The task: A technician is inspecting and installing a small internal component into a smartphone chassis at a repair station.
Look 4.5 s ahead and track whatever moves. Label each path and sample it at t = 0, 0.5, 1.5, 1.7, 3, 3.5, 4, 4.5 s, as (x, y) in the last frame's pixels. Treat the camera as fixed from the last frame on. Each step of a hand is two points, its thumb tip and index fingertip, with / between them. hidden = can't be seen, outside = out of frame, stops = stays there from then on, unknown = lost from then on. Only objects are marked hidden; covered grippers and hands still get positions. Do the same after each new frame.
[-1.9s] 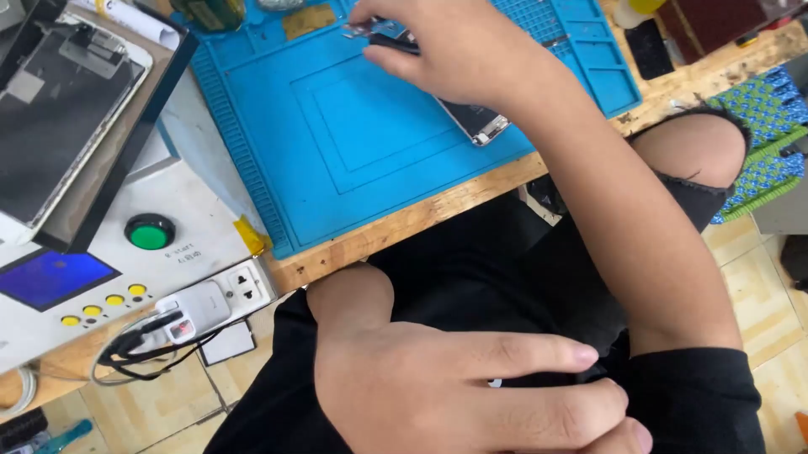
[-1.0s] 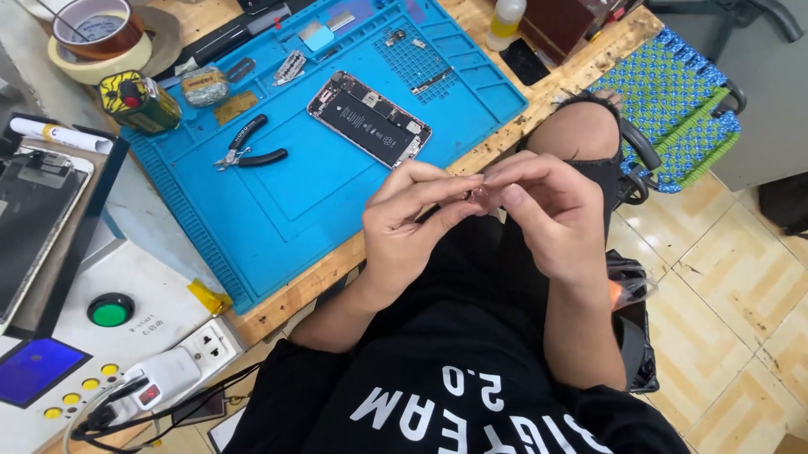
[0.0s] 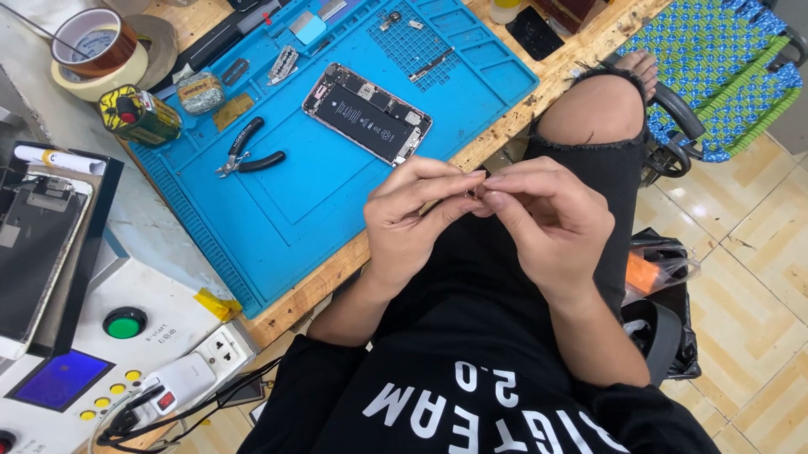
small copper wire component: (478, 192) (485, 199) (495, 269) (497, 268) (504, 239) (505, 231) (504, 232) (511, 228)
left hand: (485, 199)/(477, 174) (487, 204)/(479, 192) (488, 265)/(494, 259) (489, 266)/(498, 260) (501, 233)/(515, 240) (502, 224)/(517, 236) (500, 224)/(521, 233) (477, 213)/(487, 187)
right hand: (489, 187)/(490, 178) (493, 187)/(497, 185) (509, 252)/(501, 241) (514, 253)/(502, 249) (513, 234)/(504, 239) (515, 225)/(512, 236) (513, 223)/(511, 234) (524, 218)/(522, 229)

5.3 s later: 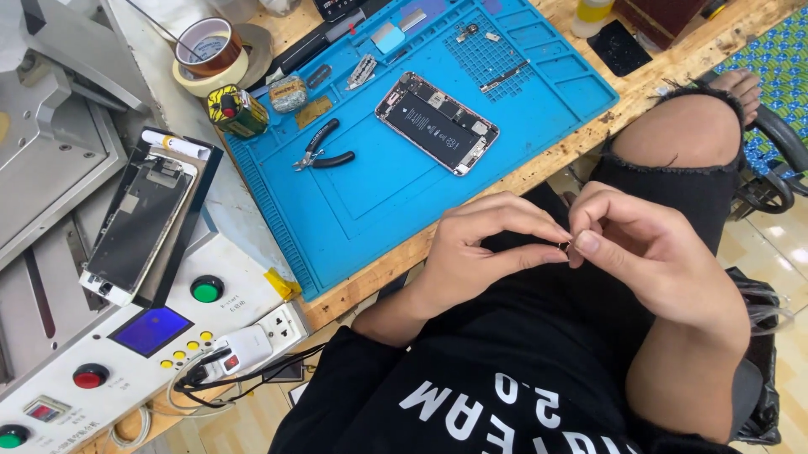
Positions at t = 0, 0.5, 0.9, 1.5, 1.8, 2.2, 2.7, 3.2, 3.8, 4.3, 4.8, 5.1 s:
small copper wire component: (567, 245) (548, 223) (544, 230) (552, 234) (554, 234) (551, 220) (552, 201) (550, 221) (545, 230) (541, 230) (552, 235) (545, 231)
left hand: (563, 260)/(564, 239) (544, 239)/(535, 219) (541, 243)/(533, 223) (555, 237)/(540, 223) (555, 237)/(543, 224) (547, 222)/(536, 209) (549, 209)/(547, 195) (548, 222)/(538, 213) (541, 229)/(527, 233) (537, 231)/(511, 259) (560, 237)/(546, 229) (540, 226)/(539, 220)
right hand: (580, 236)/(577, 250) (574, 221)/(570, 210) (554, 226)/(556, 222) (560, 224)/(561, 223) (565, 226)/(562, 224) (568, 213)/(557, 205) (555, 205)/(561, 193) (546, 226)/(558, 212) (553, 225)/(555, 228) (552, 224)/(553, 228) (560, 232)/(564, 234) (552, 227)/(555, 229)

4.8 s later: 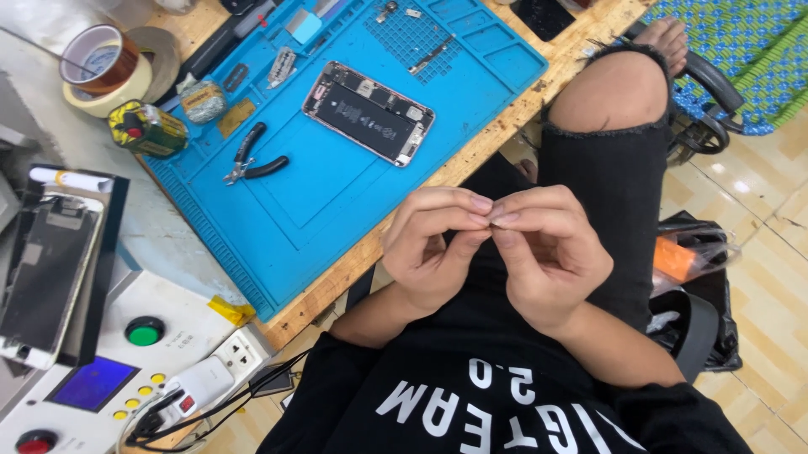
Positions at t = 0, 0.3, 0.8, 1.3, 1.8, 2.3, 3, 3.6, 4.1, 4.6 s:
small copper wire component: (490, 223) (482, 220) (475, 217) (477, 202) (496, 188) (506, 198) (490, 200) (500, 198) (514, 159) (499, 172)
left hand: (496, 226)/(483, 218) (473, 217)/(473, 210) (466, 215)/(466, 209) (468, 205)/(469, 203) (460, 187)/(479, 181) (497, 217)/(499, 199) (489, 213)/(480, 194) (490, 217)/(489, 199) (453, 153)/(477, 122) (493, 188)/(488, 149)
right hand: (498, 219)/(501, 220) (490, 214)/(493, 216) (483, 209)/(486, 211) (485, 202)/(493, 201) (501, 190)/(503, 187) (511, 201)/(507, 200) (496, 214)/(491, 188) (499, 207)/(501, 182) (522, 165)/(557, 143) (504, 175)/(548, 155)

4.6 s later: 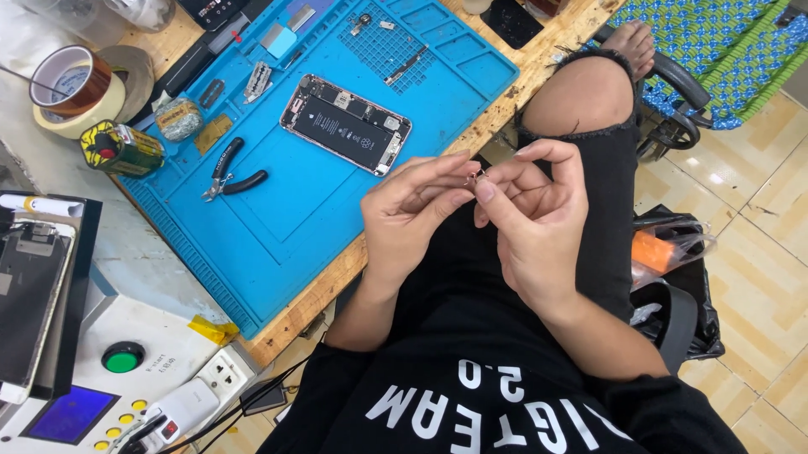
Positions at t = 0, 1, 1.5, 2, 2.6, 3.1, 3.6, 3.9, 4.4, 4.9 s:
small copper wire component: (475, 179) (475, 204) (467, 214) (467, 212) (472, 215) (475, 215) (475, 209) stops
left hand: (470, 195)/(463, 157) (470, 210)/(466, 201) (473, 229)/(462, 201) (464, 217)/(455, 211) (469, 219)/(464, 214) (472, 217)/(467, 212) (469, 212)/(465, 204) (473, 223)/(461, 206) (471, 219)/(455, 203) (464, 219)/(445, 198)
right hand: (481, 182)/(522, 161) (481, 193)/(485, 192) (479, 200)/(484, 198) (472, 213)/(508, 221) (478, 211)/(515, 239) (481, 210)/(519, 256) (485, 202)/(518, 257) (482, 209)/(523, 251) (491, 203)/(529, 241) (485, 203)/(523, 233)

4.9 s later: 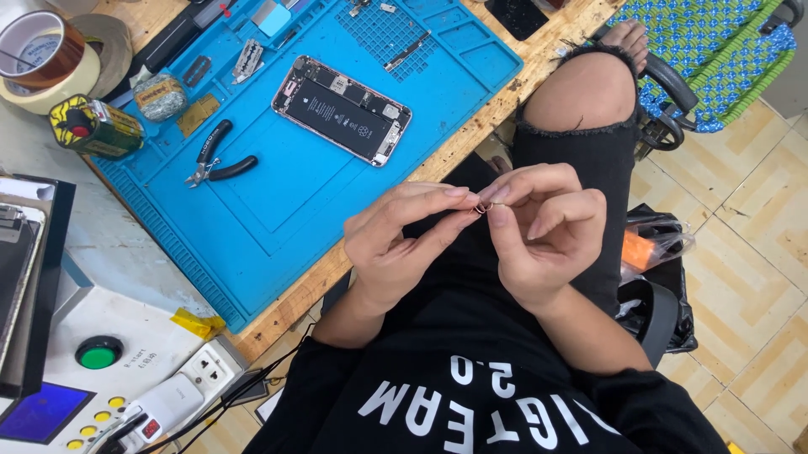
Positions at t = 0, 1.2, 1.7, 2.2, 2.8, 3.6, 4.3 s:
small copper wire component: (484, 207) (477, 205) hidden hidden (488, 225) (495, 217) (487, 230)
left hand: (477, 214)/(462, 192) (476, 210)/(468, 195) (440, 262)/(432, 243) (470, 201)/(451, 192) (498, 233)/(490, 214) (498, 226)/(494, 207) (471, 254)/(458, 235)
right hand: (498, 199)/(537, 231) (493, 199)/(493, 199) (397, 247)/(388, 227) (543, 216)/(533, 196) (500, 223)/(503, 207) (508, 212)/(521, 197) (510, 222)/(520, 204)

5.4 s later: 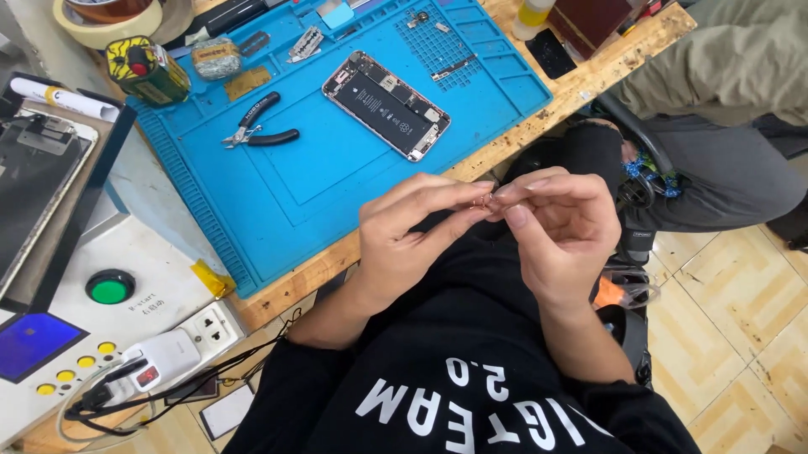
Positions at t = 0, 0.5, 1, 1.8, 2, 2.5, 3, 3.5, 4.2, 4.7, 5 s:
small copper wire component: (489, 202) (487, 205) (488, 204) (484, 212) (483, 213) (478, 211) (479, 210) (463, 202) (452, 201) stops
left hand: (492, 209)/(490, 184) (489, 211)/(490, 184) (489, 211)/(490, 184) (484, 215)/(488, 195) (484, 216)/(489, 194) (476, 217)/(484, 197) (478, 229)/(483, 196) (457, 206)/(459, 202) (449, 200)/(450, 204) stops
right hand: (510, 201)/(534, 187) (499, 201)/(519, 196) (499, 203)/(506, 197) (496, 203)/(499, 203) (496, 204)/(498, 204) (490, 202)/(492, 207) (497, 195)/(498, 203) (453, 197)/(461, 207) stops

